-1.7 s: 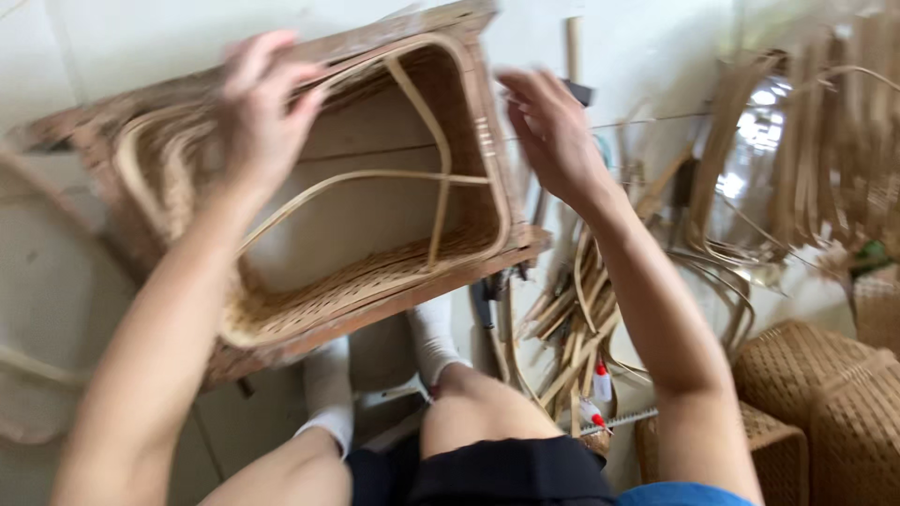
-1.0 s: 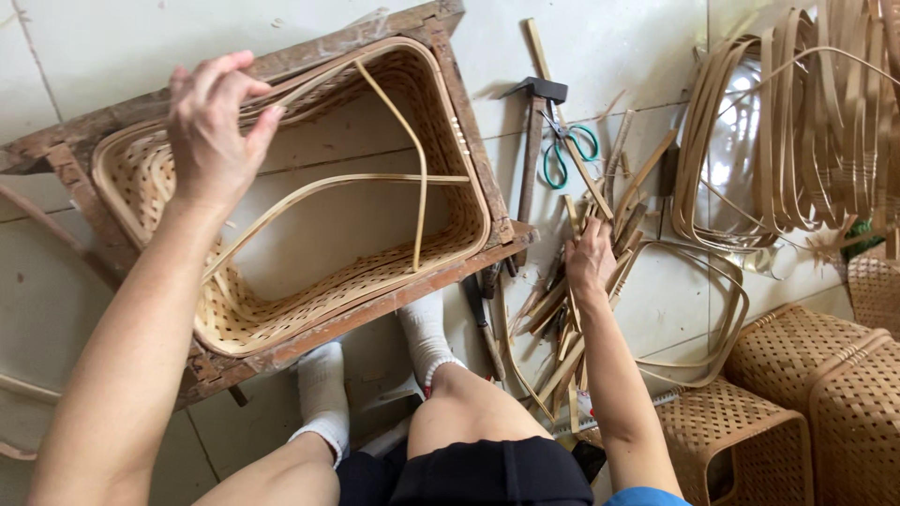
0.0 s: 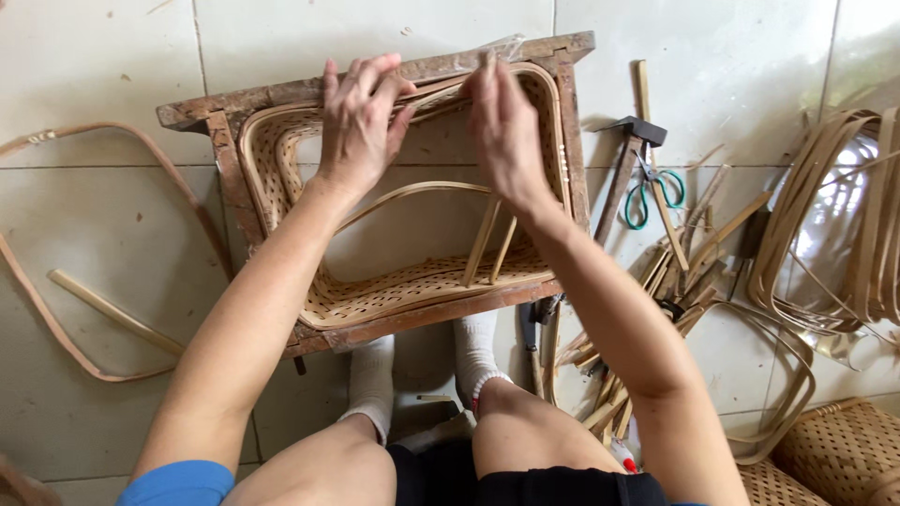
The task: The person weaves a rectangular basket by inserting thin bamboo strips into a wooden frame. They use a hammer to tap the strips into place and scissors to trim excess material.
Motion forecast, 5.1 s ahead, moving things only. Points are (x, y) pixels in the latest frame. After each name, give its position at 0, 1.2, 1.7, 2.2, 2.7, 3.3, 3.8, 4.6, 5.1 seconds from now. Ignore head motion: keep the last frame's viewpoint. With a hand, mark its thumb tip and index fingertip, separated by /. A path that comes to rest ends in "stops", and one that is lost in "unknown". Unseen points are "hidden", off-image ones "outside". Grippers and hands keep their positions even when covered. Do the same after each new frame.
thin bamboo strip: (484, 236) (466, 207) (473, 178) stops
thin bamboo strip: hidden hidden hidden hidden (431, 139) (427, 219) (437, 216) (436, 211) (411, 214)
left hand: (409, 103)/(403, 90) (397, 84)/(393, 85) (371, 90)/(371, 85) (380, 102)/(379, 88) (388, 101)/(374, 91) (379, 101)/(372, 93) (376, 97)/(371, 91) (371, 90)/(363, 91) (346, 90)/(340, 91)
right hand: (493, 68)/(474, 86) (431, 109)/(436, 112) (699, 239)/(706, 242) (741, 245)/(737, 244) (422, 87)/(396, 67) (409, 100)/(406, 102) (403, 113)/(411, 123) (403, 126)/(409, 126) (374, 110)/(379, 106)

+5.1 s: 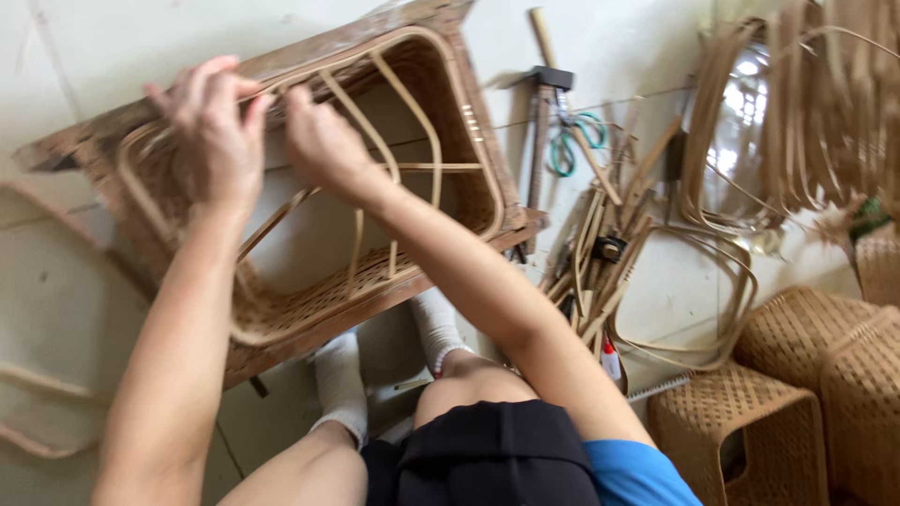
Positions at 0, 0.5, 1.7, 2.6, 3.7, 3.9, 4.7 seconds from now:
thin bamboo strip: (359, 215) (359, 218) (380, 192) stops
left hand: (259, 96)/(252, 97) (261, 93)/(259, 93) (246, 127)/(246, 122) (271, 115)/(266, 120) (274, 111)/(270, 113) (280, 107)/(273, 108) (269, 112)/(265, 118)
right hand: (295, 113)/(300, 108) (298, 103)/(303, 103) (593, 232)/(609, 227) (607, 234)/(617, 231) (601, 249)/(618, 245) (609, 245)/(624, 242) (284, 123)/(282, 135)

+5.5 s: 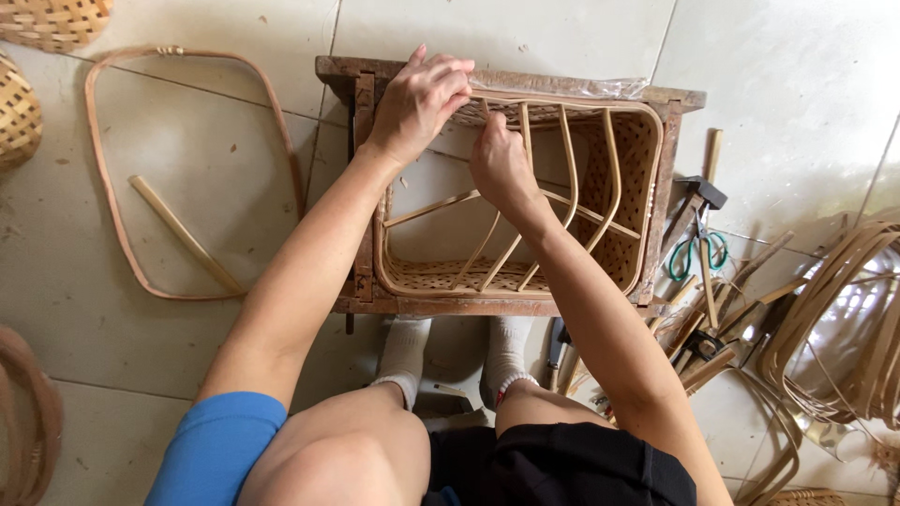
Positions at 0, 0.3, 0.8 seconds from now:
thin bamboo strip: (515, 243) (515, 243) (522, 209)
thin bamboo strip: (498, 215) (496, 213) (485, 198)
left hand: (466, 97)/(461, 93) (466, 98)/(461, 95) (496, 94)/(495, 89)
right hand: (483, 135)/(490, 141) (477, 136)/(482, 136) (507, 132)/(511, 128)

